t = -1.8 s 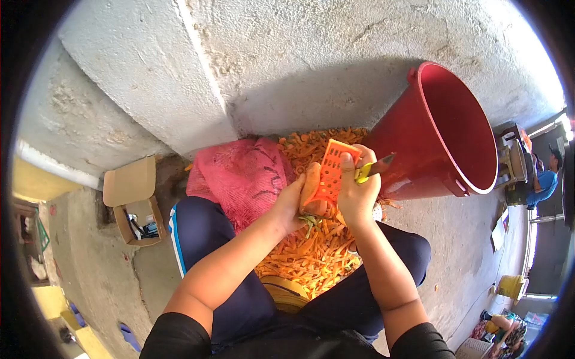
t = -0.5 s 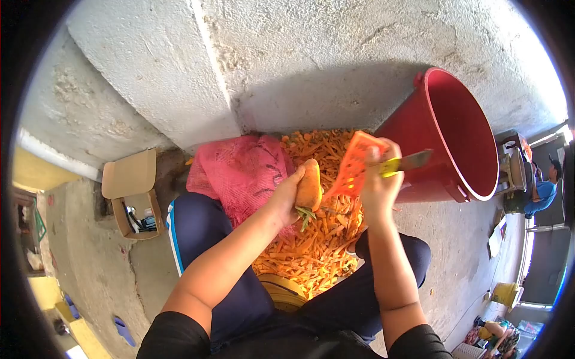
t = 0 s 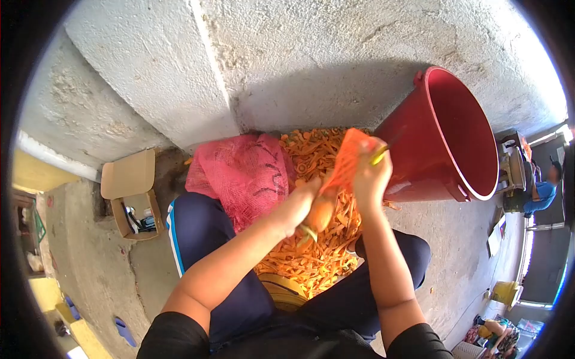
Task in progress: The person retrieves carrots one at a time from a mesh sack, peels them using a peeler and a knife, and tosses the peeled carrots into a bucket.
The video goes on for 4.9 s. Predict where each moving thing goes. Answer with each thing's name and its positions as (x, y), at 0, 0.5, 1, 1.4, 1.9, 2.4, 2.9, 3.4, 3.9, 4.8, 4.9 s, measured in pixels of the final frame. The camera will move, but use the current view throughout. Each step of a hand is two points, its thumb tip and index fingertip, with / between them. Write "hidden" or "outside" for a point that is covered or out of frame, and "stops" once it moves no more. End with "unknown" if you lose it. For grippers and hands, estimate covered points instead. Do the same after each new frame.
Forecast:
large carrot with green stem: (321, 211) (312, 193) (325, 215) (313, 203) (325, 225) (306, 210) (312, 213) (309, 213) (312, 213) (321, 223) (313, 215)
orange plastic peeler: (349, 162) (336, 175) (365, 157) (348, 168) (380, 153) (322, 187) (374, 154) (320, 188) (364, 157) (380, 155) (379, 153)
knife with yellow-green handle: (381, 154) (380, 165) (402, 144) (395, 160) (408, 146) (361, 175) (413, 146) (356, 176) (403, 147) (407, 150) (407, 150)
left hand: (320, 182)/(337, 191) (309, 173)/(329, 181) (321, 188)/(338, 197) (314, 177)/(331, 186) (323, 194)/(338, 211) (309, 176)/(330, 183) (310, 183)/(326, 198) (305, 179)/(326, 185) (308, 185)/(325, 199) (322, 201)/(336, 211) (323, 204)/(333, 206)
right hand: (367, 142)/(369, 143) (350, 152)/(351, 150) (380, 138)/(381, 140) (363, 147)/(364, 145) (394, 137)/(395, 139) (334, 164)/(338, 160) (390, 138)/(389, 140) (329, 167)/(334, 163) (381, 140)/(378, 141) (393, 140)/(393, 142) (392, 140)/(391, 142)

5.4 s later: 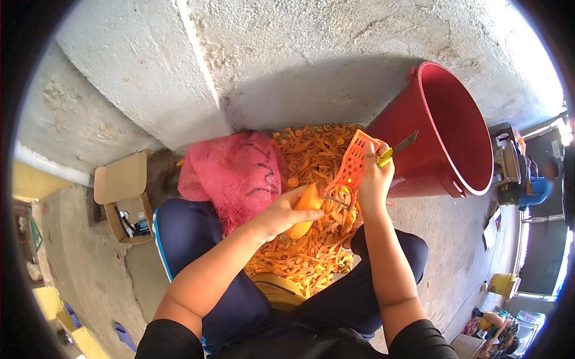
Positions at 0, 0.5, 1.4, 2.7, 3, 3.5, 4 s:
large carrot with green stem: (305, 211) (311, 224) (302, 188) (299, 187) (297, 182) (300, 192) (305, 216)
orange plastic peeler: (354, 165) (344, 169) (352, 174) (325, 212) (324, 218) (324, 227) (326, 228)
knife with yellow-green handle: (394, 150) (386, 155) (371, 159) (329, 184) (320, 192) (318, 200) (331, 216)
left hand: (323, 213)/(322, 195) (328, 228)/(332, 212) (312, 207)/(308, 182) (306, 203)/(303, 175) (304, 197)/(299, 171) (302, 209)/(306, 183) (304, 232)/(315, 209)
right hand: (369, 143)/(366, 145) (361, 146)/(358, 147) (358, 156)/(360, 155) (325, 191)/(328, 183) (324, 201)/(324, 195) (316, 206)/(317, 204) (312, 205)/(313, 203)

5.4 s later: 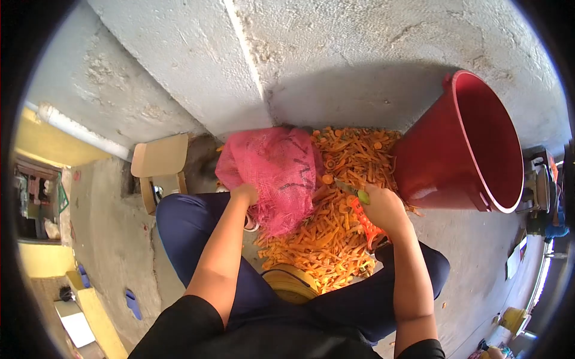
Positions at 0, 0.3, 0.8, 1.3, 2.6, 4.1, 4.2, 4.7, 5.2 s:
small carrot: hidden hidden hidden hidden (285, 209) (336, 204) (337, 203) (330, 195) (338, 207)
orange plastic peeler: (364, 219) (356, 217) (350, 203) (347, 198) (364, 198) (350, 170) (353, 168) (359, 162) (395, 150)
knife with yellow-green handle: (354, 191) (345, 190) (342, 184) (341, 186) (364, 172) (375, 159) (378, 157) (398, 146) (422, 144)
left hand: (253, 193)/(252, 193) (258, 192)/(257, 194) (278, 164)/(277, 162) (264, 155)/(255, 153) (285, 205)/(285, 201) (336, 173)/(353, 180) (336, 173)/(353, 184) (330, 174)/(347, 186) (335, 182)/(349, 198)
right hand: (364, 198)/(369, 196) (357, 197)/(360, 193) (350, 188)/(352, 181) (349, 187)/(348, 178) (364, 178)/(368, 175) (359, 150)/(363, 156) (370, 147)/(374, 153) (370, 142)/(371, 151) (405, 134)/(407, 145)

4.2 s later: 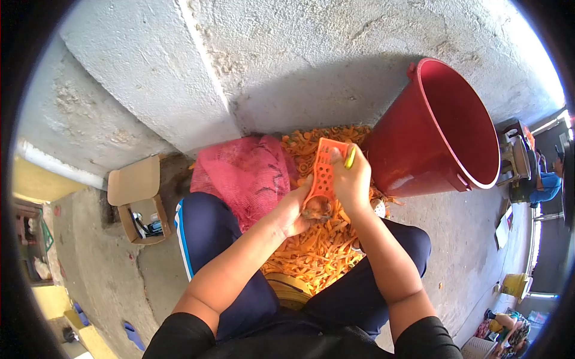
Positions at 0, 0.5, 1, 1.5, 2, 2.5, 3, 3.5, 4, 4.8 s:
small carrot: (315, 207) (307, 200) (317, 211) (310, 209) (308, 205) (311, 213) (303, 207) (314, 214) (304, 206) (303, 208)
orange plastic peeler: (326, 171) (331, 164) (366, 146) (319, 178) (327, 173) (324, 176) (327, 174) (352, 153) (316, 183) (315, 182)
knife with yellow-green handle: (350, 156) (369, 143) (393, 137) (348, 163) (365, 158) (353, 167) (367, 161) (380, 146) (349, 171) (351, 168)
left hand: (310, 178)/(328, 186) (304, 179)/(323, 188) (310, 187)/(327, 200) (304, 180)/(323, 184) (304, 177)/(325, 183) (306, 183)/(326, 192) (303, 182)/(322, 189) (307, 187)/(325, 200) (298, 182)/(318, 186) (295, 182)/(316, 187)
right hand: (341, 147)/(345, 153) (341, 143)/(343, 151) (374, 130)/(378, 140) (329, 157)/(333, 161) (338, 151)/(341, 155) (339, 153)/(346, 162) (337, 154)/(338, 156) (363, 138)/(367, 150) (323, 162)/(327, 164) (324, 162)/(327, 163)

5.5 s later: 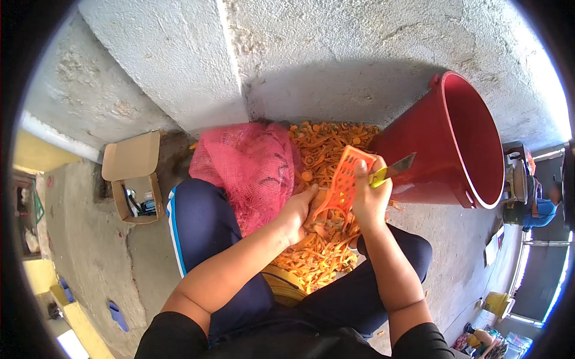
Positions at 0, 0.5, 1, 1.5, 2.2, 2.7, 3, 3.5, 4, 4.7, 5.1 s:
orange plastic peeler: (346, 179) (345, 179) (384, 154) (340, 182) (355, 173) (338, 182) (388, 154) (339, 180) (351, 169) (399, 151) (390, 151)
knife with yellow-green handle: (390, 171) (386, 172) (413, 155) (381, 175) (400, 166) (369, 173) (419, 152) (377, 173) (382, 160) (428, 151) (427, 147)
left hand: (315, 184)/(332, 194) (312, 180)/(330, 185) (319, 186)/(336, 201) (314, 181)/(334, 186) (314, 185)/(332, 194) (317, 183)/(335, 191) (314, 184)/(331, 198) (317, 182)/(337, 188) (332, 186)/(341, 178) (334, 228)/(340, 191) (329, 222)/(336, 189)
right hand: (360, 159)/(358, 160) (358, 161)/(358, 165) (398, 141)/(396, 152) (353, 163)/(352, 164) (371, 154)/(366, 159) (358, 160)/(363, 168) (402, 140)/(400, 149) (352, 161)/(353, 163) (363, 151)/(365, 158) (418, 138)/(416, 144) (407, 135)/(403, 145)

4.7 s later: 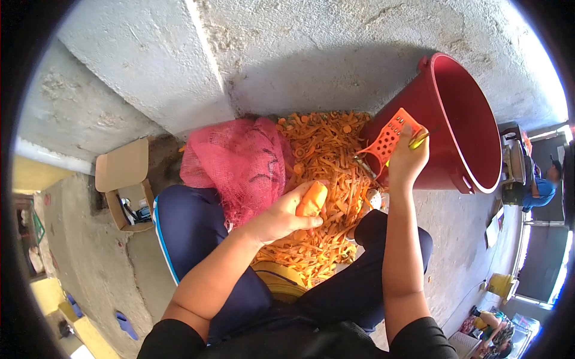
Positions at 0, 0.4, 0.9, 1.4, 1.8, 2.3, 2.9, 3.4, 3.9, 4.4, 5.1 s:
small carrot: (312, 200) (311, 202) (308, 199) (302, 198) (308, 196) (315, 191) (307, 190) (310, 195) (292, 177) (294, 172) (298, 186)
orange plastic peeler: (389, 139) (379, 139) (350, 153) (327, 159) (334, 161) (344, 152) (361, 143) (353, 146) (330, 185) (315, 204) (308, 218)
knife with yellow-green handle: (420, 137) (419, 134) (392, 140) (368, 148) (372, 155) (369, 150) (401, 136) (388, 145) (339, 168) (317, 182) (315, 193)
left hand: (323, 225)/(328, 185) (316, 220)/(323, 184) (301, 177)/(321, 182) (295, 169)/(318, 177) (323, 212)/(325, 183) (323, 212)/(328, 184) (301, 173)/(317, 183) (303, 172)/(326, 190) (298, 185)/(297, 166) (295, 182)/(293, 164) (295, 194)/(299, 172)
right hand: (409, 124)/(407, 131) (396, 122)/(392, 133) (365, 133)/(363, 142) (330, 145)/(341, 138) (342, 148)/(353, 138) (358, 138)/(369, 132) (372, 130)/(375, 126) (367, 135)/(376, 131) (333, 172)/(335, 163) (312, 191)/(317, 186) (305, 200)/(308, 198)

